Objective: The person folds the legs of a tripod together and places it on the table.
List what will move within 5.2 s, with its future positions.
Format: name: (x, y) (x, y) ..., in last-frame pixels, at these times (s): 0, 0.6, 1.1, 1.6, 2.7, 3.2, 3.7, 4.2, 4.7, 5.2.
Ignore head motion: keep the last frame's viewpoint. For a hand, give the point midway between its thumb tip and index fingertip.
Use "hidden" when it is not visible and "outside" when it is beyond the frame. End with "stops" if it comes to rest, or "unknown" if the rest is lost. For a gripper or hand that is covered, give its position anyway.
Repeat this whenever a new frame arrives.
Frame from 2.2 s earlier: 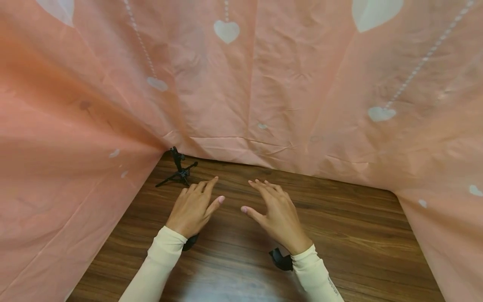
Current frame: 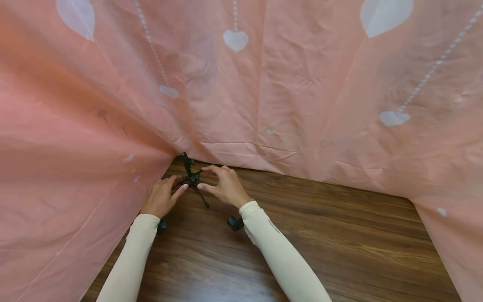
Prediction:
small black tripod: (192, 177) (192, 177) (192, 177) (192, 177) (191, 175) (193, 177) (195, 179) (200, 184) (204, 186) (210, 190)
left hand: (188, 180) (187, 176) (187, 175) (189, 176) (191, 177) (193, 181) (196, 185) (200, 189) (204, 192) (209, 196)
right hand: (204, 178) (198, 164) (193, 159) (189, 158) (188, 158) (192, 162) (196, 164) (201, 169) (206, 172) (211, 176)

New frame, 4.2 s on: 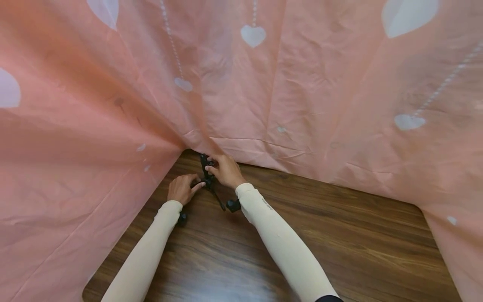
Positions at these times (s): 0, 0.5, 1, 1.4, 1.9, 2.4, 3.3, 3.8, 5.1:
small black tripod: (208, 178) (212, 180) (217, 184) (221, 188) (223, 192) (226, 196) (234, 206) (240, 212) (257, 223)
left hand: (207, 183) (212, 187) (216, 191) (219, 194) (221, 198) (223, 202) (231, 211) (237, 217) (252, 227)
right hand: (210, 163) (215, 167) (219, 171) (223, 175) (226, 180) (228, 184) (238, 194) (245, 200) (264, 212)

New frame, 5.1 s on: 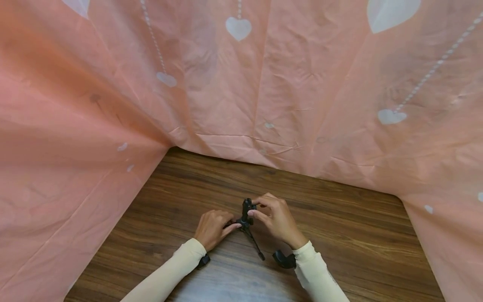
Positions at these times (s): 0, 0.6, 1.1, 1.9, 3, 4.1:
small black tripod: (246, 221) (251, 225) (257, 227) stops
left hand: (242, 224) (247, 229) (252, 233) (252, 233) (267, 211) (272, 213)
right hand: (252, 209) (258, 214) (264, 218) (265, 217) (269, 227) (266, 237)

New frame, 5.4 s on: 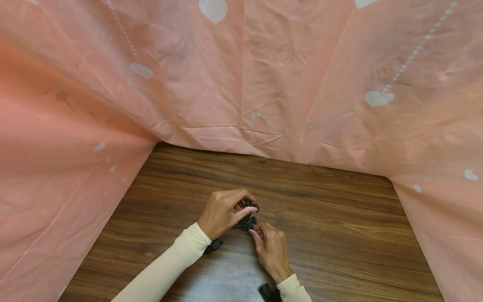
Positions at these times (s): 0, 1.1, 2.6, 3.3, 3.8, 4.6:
right hand: (255, 231) (254, 229) (257, 222) stops

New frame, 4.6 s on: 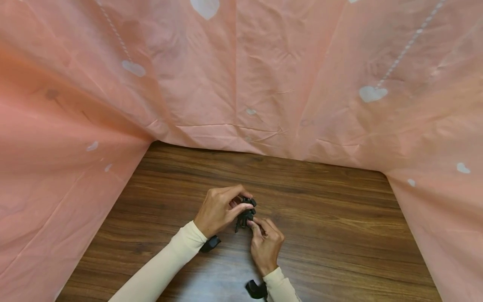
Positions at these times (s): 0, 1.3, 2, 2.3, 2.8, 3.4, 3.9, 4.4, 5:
left hand: (256, 203) (254, 202) (250, 202) (243, 206) (234, 214) (237, 225) (240, 226) (240, 225) (238, 219)
right hand: (255, 218) (250, 222) (254, 221) (260, 210) (255, 199) (244, 202) (243, 203) (243, 206) (247, 205)

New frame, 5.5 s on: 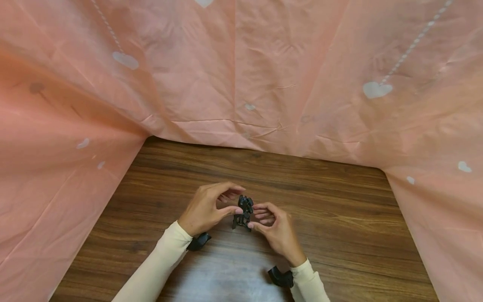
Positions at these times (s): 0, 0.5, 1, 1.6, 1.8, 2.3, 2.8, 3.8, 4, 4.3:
right hand: (254, 216) (253, 226) (253, 225) (259, 221) (259, 221) (259, 220) (258, 220) (256, 224) stops

